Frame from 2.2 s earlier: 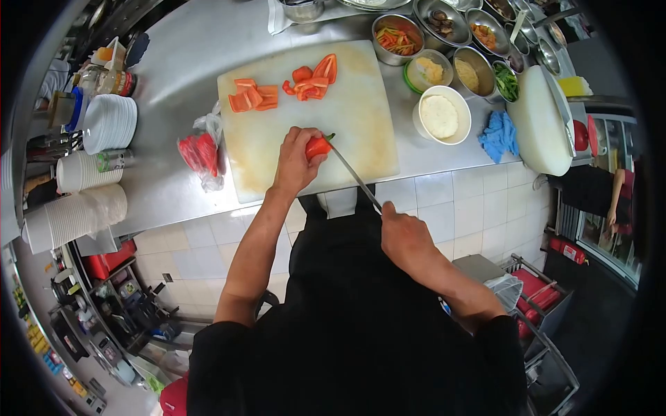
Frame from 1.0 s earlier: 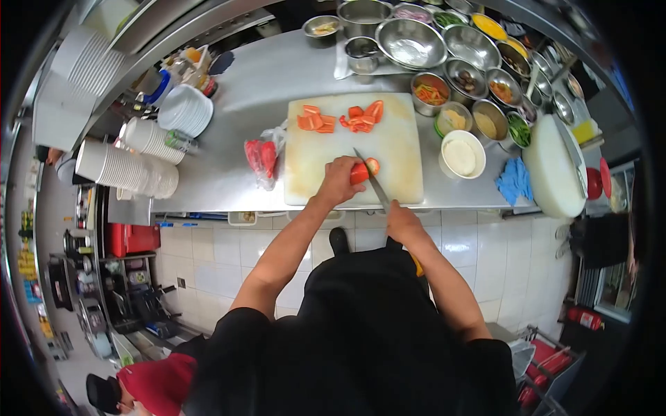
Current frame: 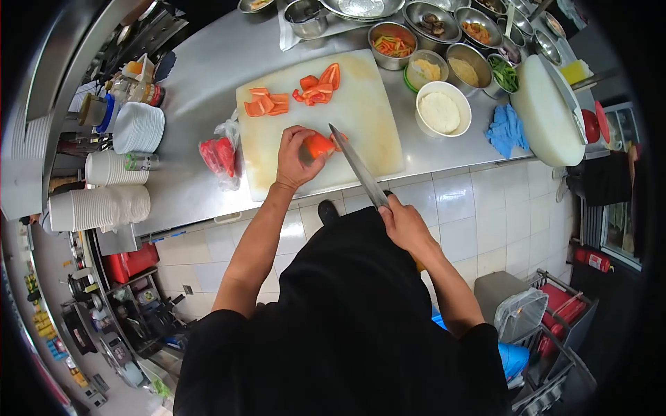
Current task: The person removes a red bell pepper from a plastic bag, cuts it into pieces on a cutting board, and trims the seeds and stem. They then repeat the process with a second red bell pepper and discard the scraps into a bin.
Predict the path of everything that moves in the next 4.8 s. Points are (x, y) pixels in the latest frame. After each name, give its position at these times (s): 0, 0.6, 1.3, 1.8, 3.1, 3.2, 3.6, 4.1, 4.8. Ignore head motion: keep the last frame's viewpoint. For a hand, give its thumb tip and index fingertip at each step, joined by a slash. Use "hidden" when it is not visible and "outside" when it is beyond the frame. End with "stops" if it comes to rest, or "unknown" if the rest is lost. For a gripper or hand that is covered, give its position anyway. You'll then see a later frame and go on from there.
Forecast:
chef's knife with yellow handle: (369, 184) (367, 186) (359, 180) (340, 181) (326, 173) (327, 179) (324, 182) (331, 175) (329, 176)
red bell pepper: (317, 147) (316, 149) (291, 150) (294, 150) (288, 157) (284, 158) (283, 156) (275, 153) (275, 156)
left hand: (323, 152)/(313, 132) (323, 160)/(309, 134) (300, 160)/(285, 140) (296, 158)/(288, 140) (292, 170)/(276, 147) (287, 169)/(268, 150) (291, 165)/(277, 152) (265, 162)/(271, 139) (268, 167)/(272, 141)
right hand: (383, 205)/(391, 206) (379, 211)/(385, 212) (375, 202)/(383, 198) (362, 201)/(368, 196) (345, 191)/(352, 186) (346, 198)/(353, 193) (348, 203)/(347, 193) (353, 186)/(361, 185) (360, 190)/(358, 183)

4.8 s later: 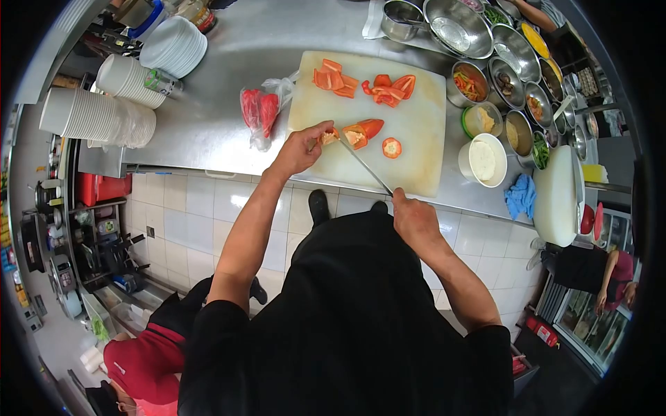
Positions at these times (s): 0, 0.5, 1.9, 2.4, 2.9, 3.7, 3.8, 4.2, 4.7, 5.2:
chef's knife with yellow handle: (377, 178) (382, 184) (380, 199) (380, 182) (374, 181) (378, 187) (378, 188) (374, 198) (372, 198) (367, 193)
red pepper half: (355, 137) (355, 137) (355, 137) (358, 130) (368, 136) stops
left hand: (316, 144)/(332, 120) (319, 147)/(333, 123) (322, 137)/(324, 116) (319, 129)/(316, 121) (317, 133)/(311, 126) (308, 142)/(323, 120) (310, 141)/(322, 121) (316, 151)/(329, 130) stops
right hand: (401, 203)/(400, 195) (402, 207)/(406, 203) (387, 211)/(389, 218) (390, 206)/(395, 205) (387, 204)/(391, 203) (389, 197)/(388, 177) (389, 197)/(388, 179) (388, 213)/(386, 196) (382, 205)/(381, 189) (377, 204)/(376, 189)

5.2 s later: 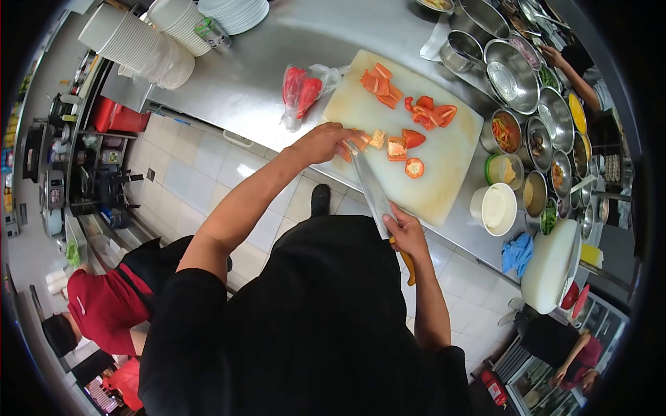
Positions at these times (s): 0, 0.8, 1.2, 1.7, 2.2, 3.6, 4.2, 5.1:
chef's knife with yellow handle: (379, 203) (405, 210) (398, 226) (396, 222) (400, 218) (406, 198) (393, 202) (391, 189)
red bell pepper: (352, 142) (352, 145) (354, 149) (352, 117) (380, 78) stops
red pepper half: (396, 149) (396, 149) (396, 149) (396, 149) (396, 149) (367, 137) stops
left hand: (342, 148)/(363, 134) (342, 144)/(353, 123) (345, 141)/(336, 133) (344, 120)/(340, 113) (381, 85)/(371, 72) (357, 131)/(362, 118) (355, 131)/(361, 121) (352, 132)/(358, 122)
right hand: (385, 216)/(388, 202) (413, 231)/(407, 217) (413, 243)/(396, 250) (410, 244)/(396, 252) (404, 234)/(401, 235) (407, 219)/(415, 215) (399, 224)/(409, 204) (398, 207)/(408, 187)

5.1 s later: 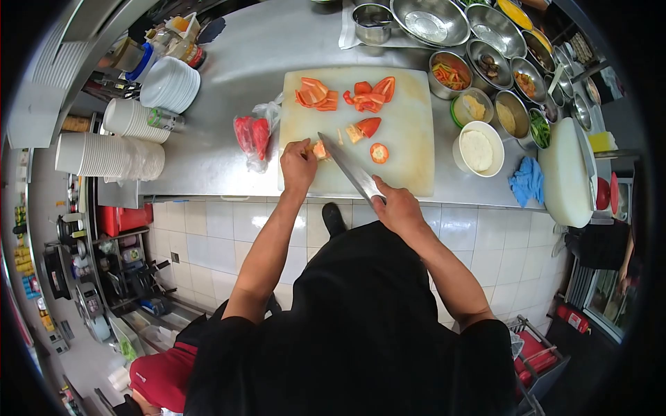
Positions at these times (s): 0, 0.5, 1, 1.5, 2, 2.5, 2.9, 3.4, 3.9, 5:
chef's knife with yellow handle: (362, 183) (369, 199) (366, 200) (362, 208) (375, 208) (385, 204) (385, 201) (398, 208) (377, 186) (363, 190)
red pepper half: (319, 150) (320, 152) (321, 149) (320, 148) (326, 149) (323, 137) (302, 122) stops
pointed red pepper tip: (368, 127) (368, 127) (368, 127) (368, 127) (368, 127) (368, 127) (368, 127) (368, 127) (325, 143) (329, 152)
left hand: (308, 150)/(309, 138) (307, 150)/(309, 139) (307, 148)/(307, 139) (310, 150)/(307, 142) (316, 148)/(309, 141) (313, 139)/(312, 140) (296, 128)/(293, 117) (350, 132)/(348, 120) (337, 147)/(327, 127) (328, 157)/(325, 147)
right hand: (377, 196)/(377, 173) (380, 210)/(380, 188) (375, 208)/(376, 186) (371, 217)/(365, 206) (387, 219)/(375, 220) (396, 222)/(390, 205) (397, 220)/(393, 201) (413, 228)/(415, 206) (390, 200)/(396, 198) (377, 214)/(381, 207)

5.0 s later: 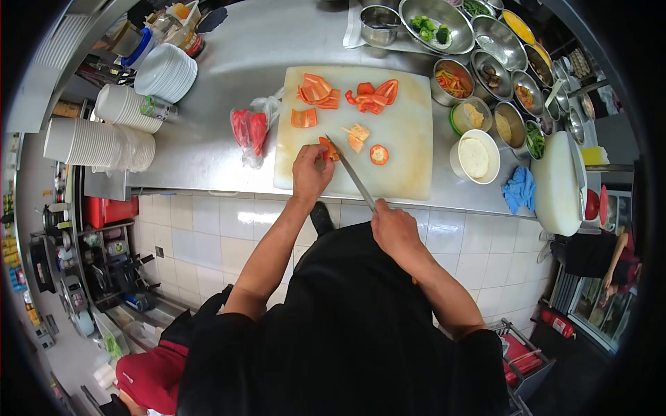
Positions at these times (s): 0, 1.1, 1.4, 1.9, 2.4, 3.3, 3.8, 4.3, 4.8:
chef's knife with yellow handle: (363, 191) (375, 206) (378, 195) (375, 203) (370, 199) (375, 207) (368, 208) (364, 212) (368, 206)
pointed red pepper tip: (328, 151) (326, 139) (330, 143) (321, 145) (328, 145) (305, 106) (310, 92) (345, 95) (376, 100)
left hand: (328, 156)/(325, 146) (325, 142)/(324, 130) (326, 146)/(332, 131) (318, 144)/(315, 134) (331, 147)/(327, 144) (301, 103)/(296, 95) (311, 94)/(308, 85) (304, 77)/(300, 80) (362, 110)/(353, 102)
right hand: (376, 216)/(380, 209) (388, 224)/(397, 226) (398, 214)/(401, 214) (388, 230)/(393, 224) (382, 223)/(387, 218) (390, 227)/(396, 225) (383, 230)/(388, 227) (379, 231)/(384, 227) (381, 225)/(386, 222)

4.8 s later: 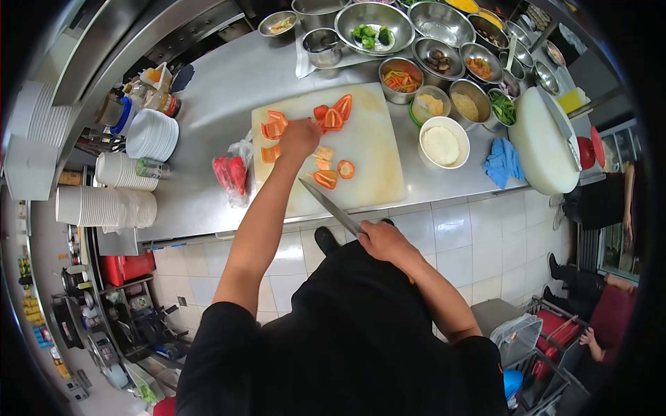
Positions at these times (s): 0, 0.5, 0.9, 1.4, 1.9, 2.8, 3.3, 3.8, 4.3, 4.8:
chef's knife with yellow handle: (344, 218) (348, 219) (364, 212) (353, 198) (358, 211) (346, 216) (353, 224) (367, 215) (385, 149) (372, 144)
round pepper stem cap: (346, 170) (346, 170) (346, 170) (346, 170) (346, 170) (346, 170) (346, 170) (346, 170) (347, 170) (320, 163)
red pepper wedge: (326, 179) (329, 176) (305, 171) (299, 172) (298, 172) (301, 170) (290, 176) (309, 114) (338, 104) (338, 104)
left hand: (320, 132)/(312, 127) (323, 177)/(318, 173) (300, 166)/(304, 161) (293, 165)/(299, 161) (292, 167)/(293, 162) (299, 168)/(298, 165) (281, 173)/(281, 170) (298, 115)/(296, 110) (351, 179)/(345, 154) (323, 169)/(324, 155)
right hand: (360, 234)/(366, 230) (358, 227)/(364, 226) (385, 227)/(392, 226) (378, 208)/(381, 208) (377, 229)/(383, 227) (364, 234)/(369, 230) (367, 235)/(374, 234) (383, 232)/(391, 231) (383, 188)/(392, 170) (324, 161)/(324, 161)

